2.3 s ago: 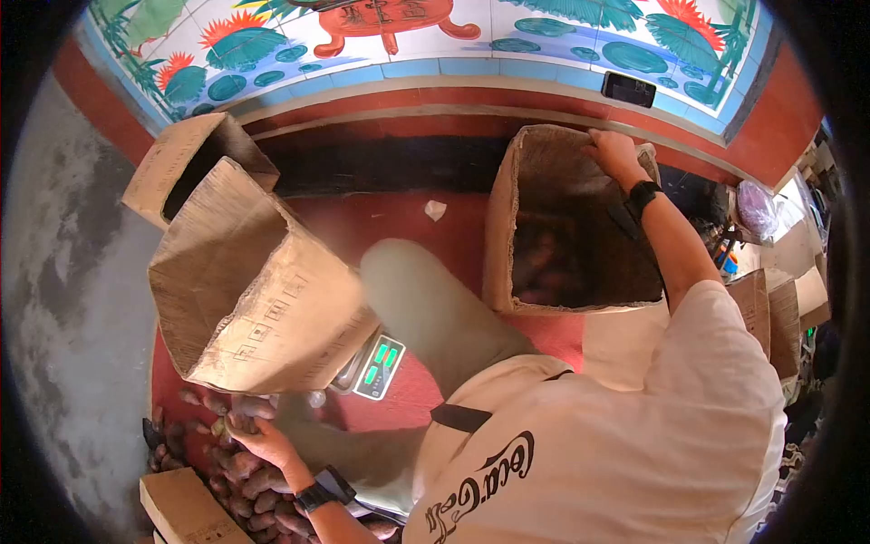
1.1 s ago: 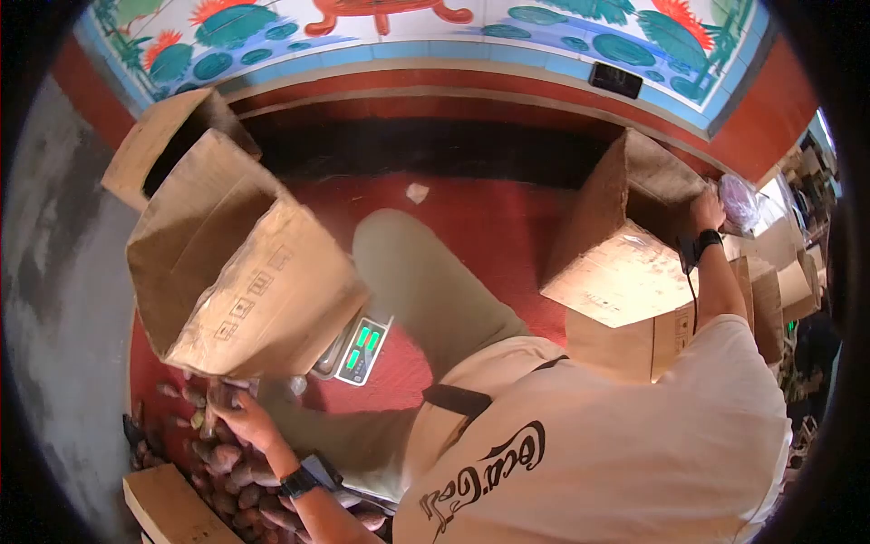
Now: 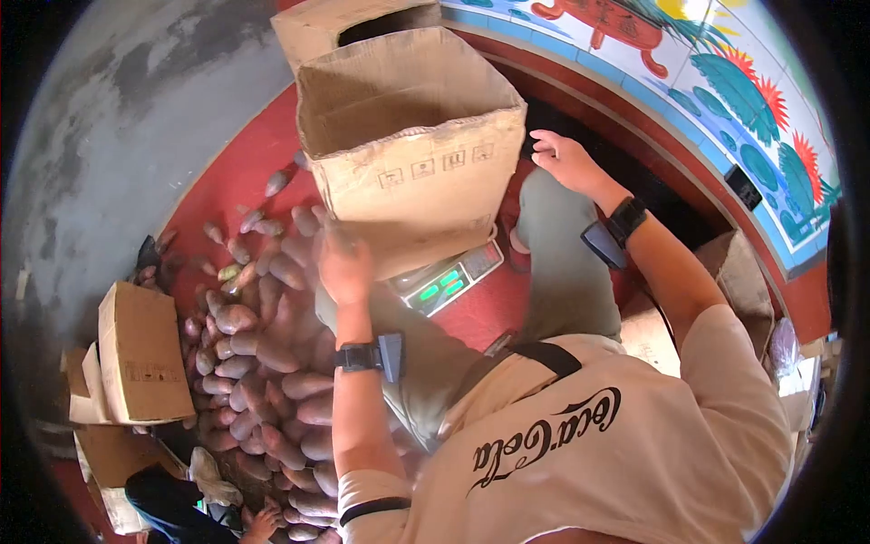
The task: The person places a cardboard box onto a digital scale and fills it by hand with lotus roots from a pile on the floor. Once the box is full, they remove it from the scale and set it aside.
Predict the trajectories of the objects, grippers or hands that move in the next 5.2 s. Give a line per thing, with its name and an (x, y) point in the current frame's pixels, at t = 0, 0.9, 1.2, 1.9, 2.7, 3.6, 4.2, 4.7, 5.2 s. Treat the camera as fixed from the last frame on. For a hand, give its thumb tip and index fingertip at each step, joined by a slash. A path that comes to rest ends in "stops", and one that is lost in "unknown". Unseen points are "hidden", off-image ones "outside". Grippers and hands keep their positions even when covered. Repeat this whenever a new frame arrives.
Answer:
left hand: (359, 241)/(326, 215) (376, 257)/(359, 251) (383, 252)/(354, 233) (392, 241)/(360, 241) (388, 247)/(355, 239) (379, 253)/(340, 229) (391, 257)/(352, 232) (394, 253)/(356, 229) (397, 253)/(363, 225)
right hand: (535, 156)/(533, 135) (517, 159)/(518, 144) (522, 148)/(515, 132) (522, 146)/(514, 132) (521, 145)/(519, 129) (534, 149)/(526, 127) stops

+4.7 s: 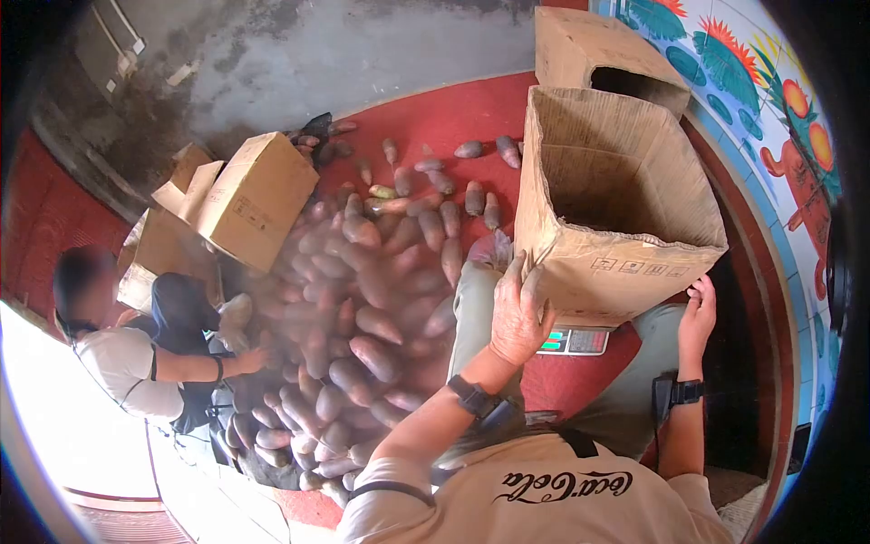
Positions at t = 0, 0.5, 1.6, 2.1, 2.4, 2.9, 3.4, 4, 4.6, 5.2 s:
left hand: (547, 302)/(537, 264) (549, 303)/(544, 266) (559, 326)/(546, 270) (557, 328)/(544, 275) (536, 310)/(526, 267) (380, 362)/(370, 361) (427, 402)/(423, 392) (446, 335)/(443, 321) (460, 320)/(463, 299) (458, 334)/(460, 318)
right hand: (698, 294)/(703, 274) (699, 293)/(703, 273) (693, 293)/(699, 278) (694, 293)/(697, 280) (696, 291)/(697, 282) (702, 293)/(702, 282) (702, 292)/(702, 283) (703, 298)/(708, 284) (701, 307)/(706, 299) (702, 304)/(705, 296)

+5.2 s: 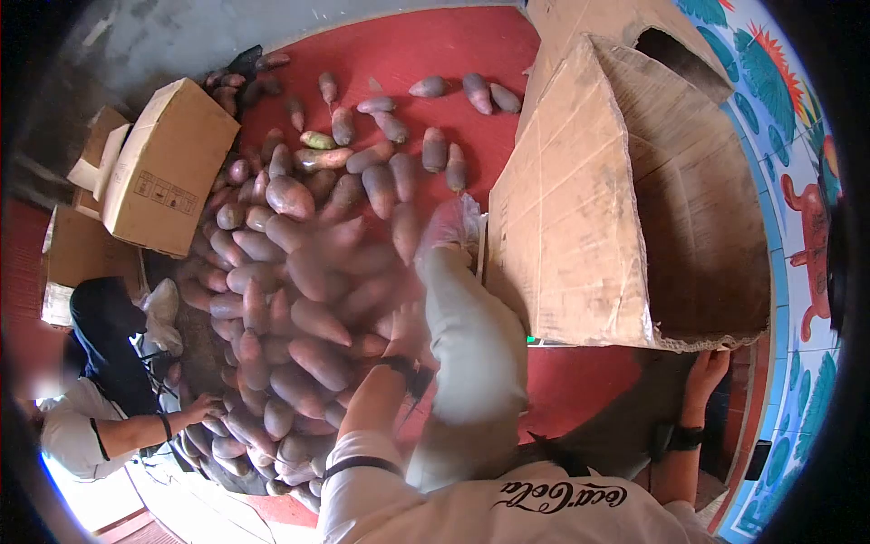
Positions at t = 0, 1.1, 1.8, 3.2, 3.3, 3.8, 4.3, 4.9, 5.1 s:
large tapered purple root: (398, 322) (385, 382) (515, 392) (648, 291) (635, 289) hidden hidden hidden hidden
left hand: (418, 330)/(419, 310) (405, 372)/(376, 342) (510, 447)/(355, 381) (620, 302)/(644, 255) (604, 296)/(629, 255) (611, 286)/(624, 263) (609, 281)/(612, 259) (707, 282)/(717, 238) (630, 336)/(642, 280)
right hand: (710, 344)/(714, 334) (715, 343)/(729, 326) (726, 341)/(762, 324) (725, 335)/(750, 327) (724, 335)/(749, 327) (726, 336)/(748, 326) (733, 342)/(754, 330) stops

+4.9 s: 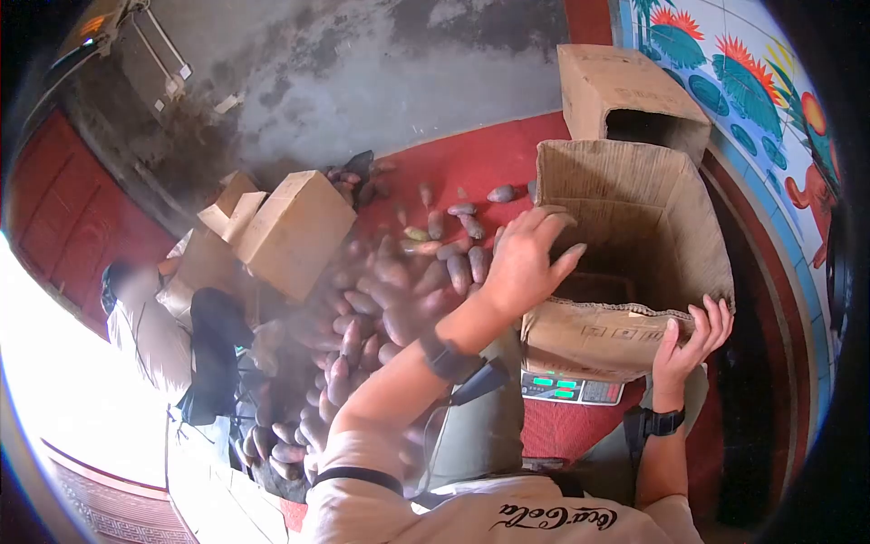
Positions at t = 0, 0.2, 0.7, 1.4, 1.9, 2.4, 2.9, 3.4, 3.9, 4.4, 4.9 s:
plump reddish-purple root: (400, 325) (400, 325) (400, 325) (400, 325) (400, 325) (400, 325) (400, 325) (392, 314) (415, 343) (446, 395) (445, 413)
left hand: (573, 249)/(569, 221) (519, 280)/(509, 247) (369, 326)/(327, 300) (426, 453)/(426, 440) (395, 437)/(392, 433) (402, 410)/(384, 398) (409, 367)/(396, 353) (403, 321)/(389, 300) (435, 356)/(413, 336) (453, 414)/(450, 392) (448, 426)/(445, 406)
right hand: (677, 318)/(694, 307) (678, 318)/(696, 302) (676, 320)/(695, 302) (678, 326)/(698, 302) (693, 340)/(721, 321) (720, 346)/(740, 330) (726, 350)/(742, 336) (733, 358)/(750, 347) (731, 366)/(749, 352) (723, 358)/(736, 344) (715, 355)/(725, 340)

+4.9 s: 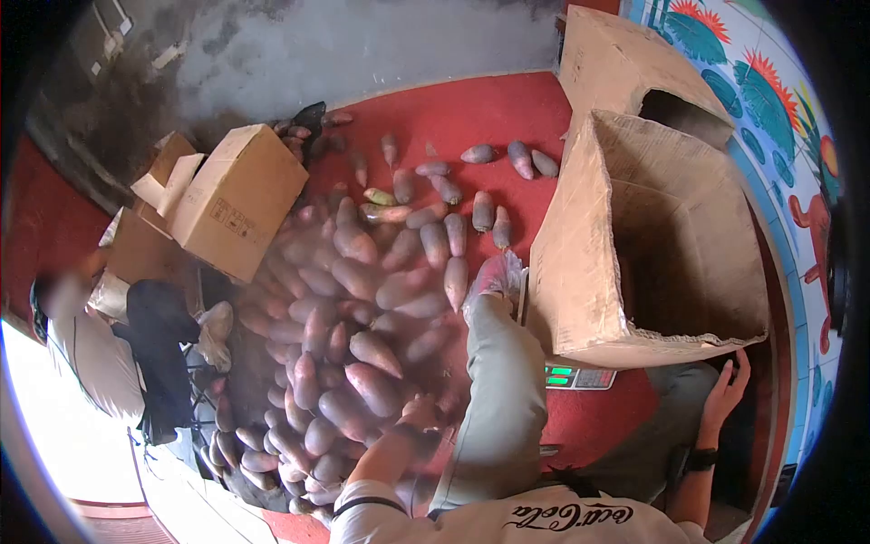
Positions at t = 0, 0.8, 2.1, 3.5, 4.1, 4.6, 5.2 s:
plump reddish-purple root: (428, 405) (505, 289) hidden hidden hidden hidden hidden
left hand: (437, 423)/(430, 400) (532, 340)/(464, 281) (668, 315)/(665, 291) (611, 354)/(581, 284) unknown
right hand: (734, 364)/(742, 349) (731, 364)/(742, 347) (730, 358)/(746, 337) (718, 353)/(724, 338) (719, 356)/(721, 346) (719, 356)/(724, 342) (720, 353)/(725, 338)

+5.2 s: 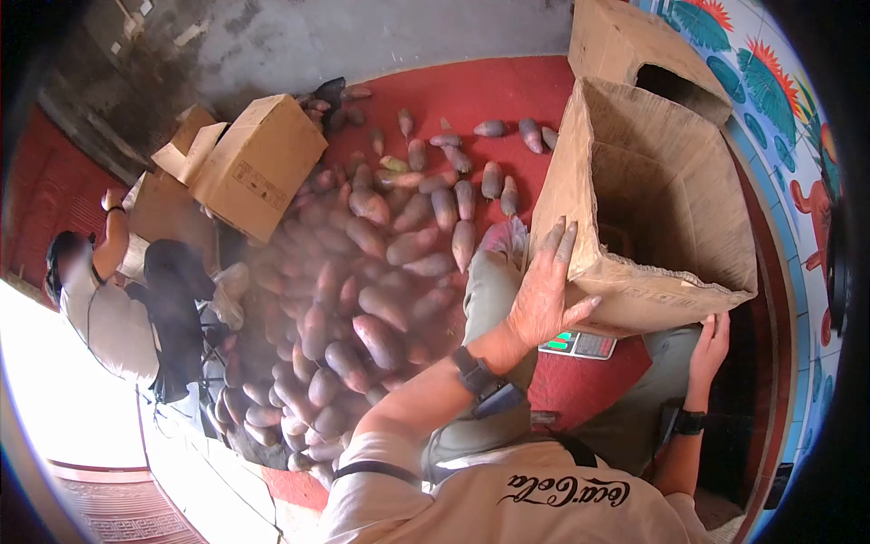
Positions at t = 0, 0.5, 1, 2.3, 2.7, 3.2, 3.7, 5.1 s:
thick oval purple root: (324, 386) (324, 386) (324, 386) (322, 373) (325, 378) (315, 390) (344, 384) (722, 244)
left hand: (597, 302)/(567, 223) (452, 269)/(427, 237) (393, 360)/(368, 351) (333, 383)/(325, 369) (334, 390)/(328, 373) (334, 389)/(310, 383) (363, 388)/(328, 379) (652, 254)/(629, 167)

